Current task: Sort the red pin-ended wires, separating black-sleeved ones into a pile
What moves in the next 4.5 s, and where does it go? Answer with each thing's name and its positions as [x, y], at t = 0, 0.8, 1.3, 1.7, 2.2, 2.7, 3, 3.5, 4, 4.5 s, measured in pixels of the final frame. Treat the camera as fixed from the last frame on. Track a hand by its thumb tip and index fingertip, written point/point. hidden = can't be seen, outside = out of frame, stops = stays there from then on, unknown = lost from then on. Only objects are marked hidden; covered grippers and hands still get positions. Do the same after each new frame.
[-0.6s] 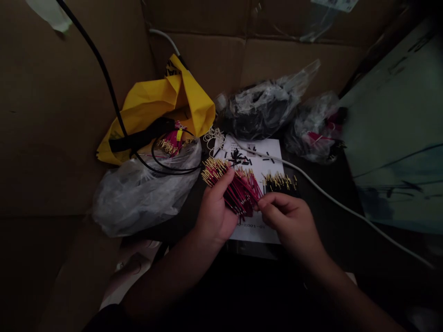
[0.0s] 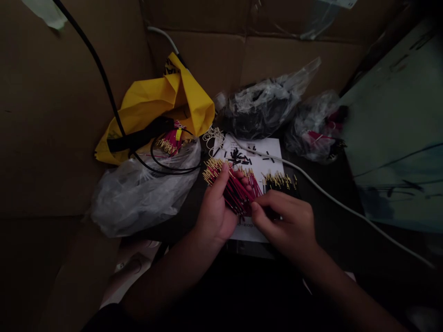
bundle of red and black pin-ended wires: [228, 186] [225, 187] [224, 186] [226, 186] [225, 188] [225, 188] [224, 187] [226, 187] [204, 182] [194, 180]
black-sleeved wire: [248, 197] [272, 189] hidden hidden hidden hidden hidden hidden hidden hidden
small bunch of red wires: hidden hidden hidden [241, 182] [247, 176] [243, 179] [241, 180] [248, 181] [251, 186] [246, 190]
left hand: [227, 163]/[238, 168] [229, 170]/[236, 172] [234, 174]/[245, 171] [242, 178]/[250, 171] [239, 177]/[239, 168] [239, 178]/[243, 172] [238, 176]/[241, 170] [241, 179]/[242, 171] [220, 172]/[219, 165] [207, 173]/[202, 160]
right hand: [255, 205]/[252, 213] [275, 199]/[275, 202] [249, 206]/[247, 200] [244, 195]/[244, 199] [247, 188]/[249, 195] [246, 191]/[250, 201] [242, 191]/[245, 196] [246, 190]/[248, 197] [258, 189]/[258, 191] [255, 194]/[249, 194]

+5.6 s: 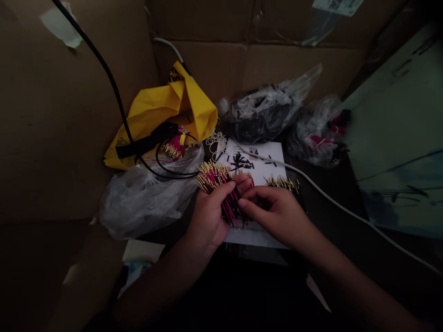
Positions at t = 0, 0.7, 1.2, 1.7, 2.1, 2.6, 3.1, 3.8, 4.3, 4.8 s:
bundle of red and black pin-ended wires: [219, 189] [229, 191] [231, 191] [231, 194] [233, 194] [234, 194] [236, 195] [244, 200] [242, 200] [238, 198]
small bunch of black-sleeved wires: [237, 191] [246, 187] [246, 185] [247, 178] [246, 181] [246, 185] [265, 186] [305, 197] hidden hidden
few red pin-ended wires: hidden hidden hidden hidden hidden hidden hidden hidden [258, 206] [252, 195]
left hand: [236, 181]/[237, 175] [246, 182]/[250, 175] [247, 185]/[250, 174] [246, 186]/[245, 171] [247, 189]/[253, 176] [252, 192]/[250, 174] [252, 191]/[251, 175] [261, 203]/[260, 180] [260, 201]/[256, 178] [258, 197]/[261, 182]
right hand: [241, 202]/[240, 208] [247, 198]/[248, 204] [249, 197]/[249, 201] [253, 193]/[253, 198] [253, 194]/[252, 197] [253, 197]/[252, 200] [267, 195]/[265, 198] [309, 199]/[309, 196] [270, 217]/[268, 219] [260, 209]/[258, 202]

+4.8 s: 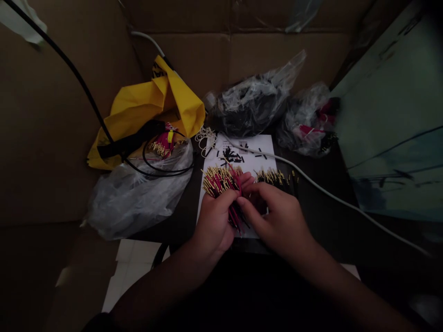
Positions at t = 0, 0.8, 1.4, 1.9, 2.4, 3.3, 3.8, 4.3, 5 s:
bundle of red and black pin-ended wires: [224, 192] [212, 189] [196, 220] [202, 188] [229, 183] [249, 180] [252, 180] [255, 181] [223, 188]
few black and red wires: hidden hidden hidden hidden hidden [263, 178] [265, 182] [271, 173] [242, 180]
left hand: [243, 189]/[246, 175] [233, 185]/[228, 171] [213, 216]/[213, 200] [217, 188]/[215, 169] [245, 183]/[239, 161] [270, 182]/[263, 161] [275, 180]/[271, 161] [276, 177]/[277, 166] [239, 178]/[237, 169]
right hand: [245, 202]/[244, 195] [249, 180]/[249, 185] [245, 184]/[241, 179] unknown

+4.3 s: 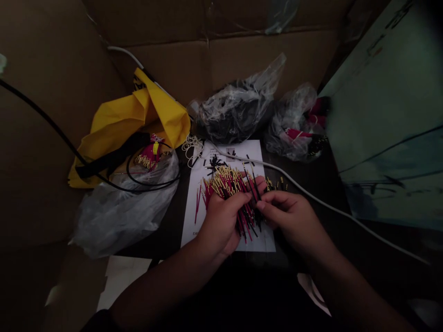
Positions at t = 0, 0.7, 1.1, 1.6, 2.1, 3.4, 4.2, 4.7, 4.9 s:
bundle of red and black pin-ended wires: [235, 196] [202, 205] [166, 211] [174, 211] [214, 209] [233, 207] [215, 220] [179, 228] [185, 227]
few black and red wires: [253, 186] [220, 197] [220, 200] [225, 199] [269, 198] [282, 198] hidden hidden hidden
few red pin-ended wires: hidden hidden hidden hidden hidden hidden [235, 206] [218, 208] [210, 209]
left hand: [255, 192]/[258, 179] [217, 194]/[218, 184] [179, 201]/[176, 190] [188, 202]/[185, 190] [230, 204]/[233, 195] [255, 202]/[256, 190] [240, 225]/[241, 193] [202, 221]/[202, 198] [205, 218]/[207, 201]
right hand: [255, 203]/[256, 207] [223, 211]/[226, 216] [219, 208]/[224, 215] [225, 205]/[227, 212] [267, 208]/[272, 208] [283, 207]/[284, 213] [230, 205]/[236, 211] [213, 198]/[220, 205] [203, 204]/[208, 211]

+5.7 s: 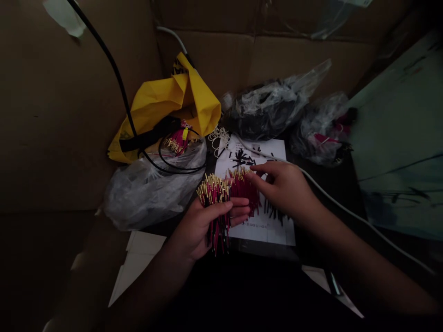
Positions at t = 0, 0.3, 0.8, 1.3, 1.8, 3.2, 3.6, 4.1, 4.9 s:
bundle of red and black pin-ended wires: [216, 207] [231, 209] [250, 204] [250, 200] [223, 192] [225, 183] [215, 184] [227, 186] [234, 187]
few black-sleeved wires: hidden [248, 195] [268, 196] [274, 189] [308, 176] hidden hidden hidden hidden
left hand: [233, 203]/[240, 197] [248, 208]/[255, 195] [270, 207]/[275, 193] [273, 200]/[271, 191] [246, 193]/[239, 179] [244, 182]/[230, 159] [233, 180]/[218, 158] [245, 179]/[228, 158] [252, 180]/[237, 159]
right hand: [250, 174]/[248, 172] [250, 191]/[248, 198] [268, 190]/[272, 195] [276, 181]/[279, 187] [304, 169]/[306, 175] [253, 188]/[248, 175] [250, 189]/[246, 179] [242, 198]/[244, 203] [251, 189]/[252, 197]

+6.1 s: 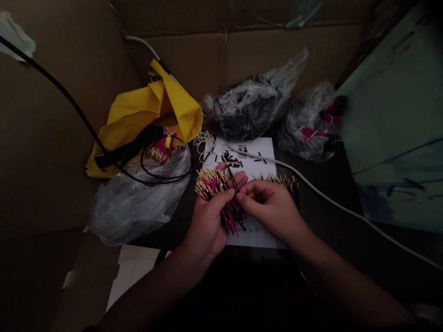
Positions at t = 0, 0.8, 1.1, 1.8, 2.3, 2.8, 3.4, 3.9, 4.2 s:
bundle of red and black pin-ended wires: [220, 196] [216, 198] [212, 189] [206, 189] [198, 188] [205, 191] [208, 194] stops
black-sleeved wire: hidden hidden [226, 195] [224, 190] [290, 194] hidden hidden hidden hidden
left hand: [237, 189]/[220, 166] [230, 189]/[220, 163] [225, 178]/[214, 158] [216, 175]/[208, 157] [210, 178]/[205, 158] [216, 182]/[213, 160] [222, 190]/[214, 160] [222, 186]/[214, 161] [221, 183]/[214, 162]
right hand: [237, 199]/[239, 201] [253, 210]/[256, 215] [229, 202]/[232, 211] [231, 208]/[235, 215] [287, 202]/[292, 208] [225, 223]/[230, 227] [224, 203]/[224, 206] [231, 200]/[232, 211] [231, 200]/[234, 211]

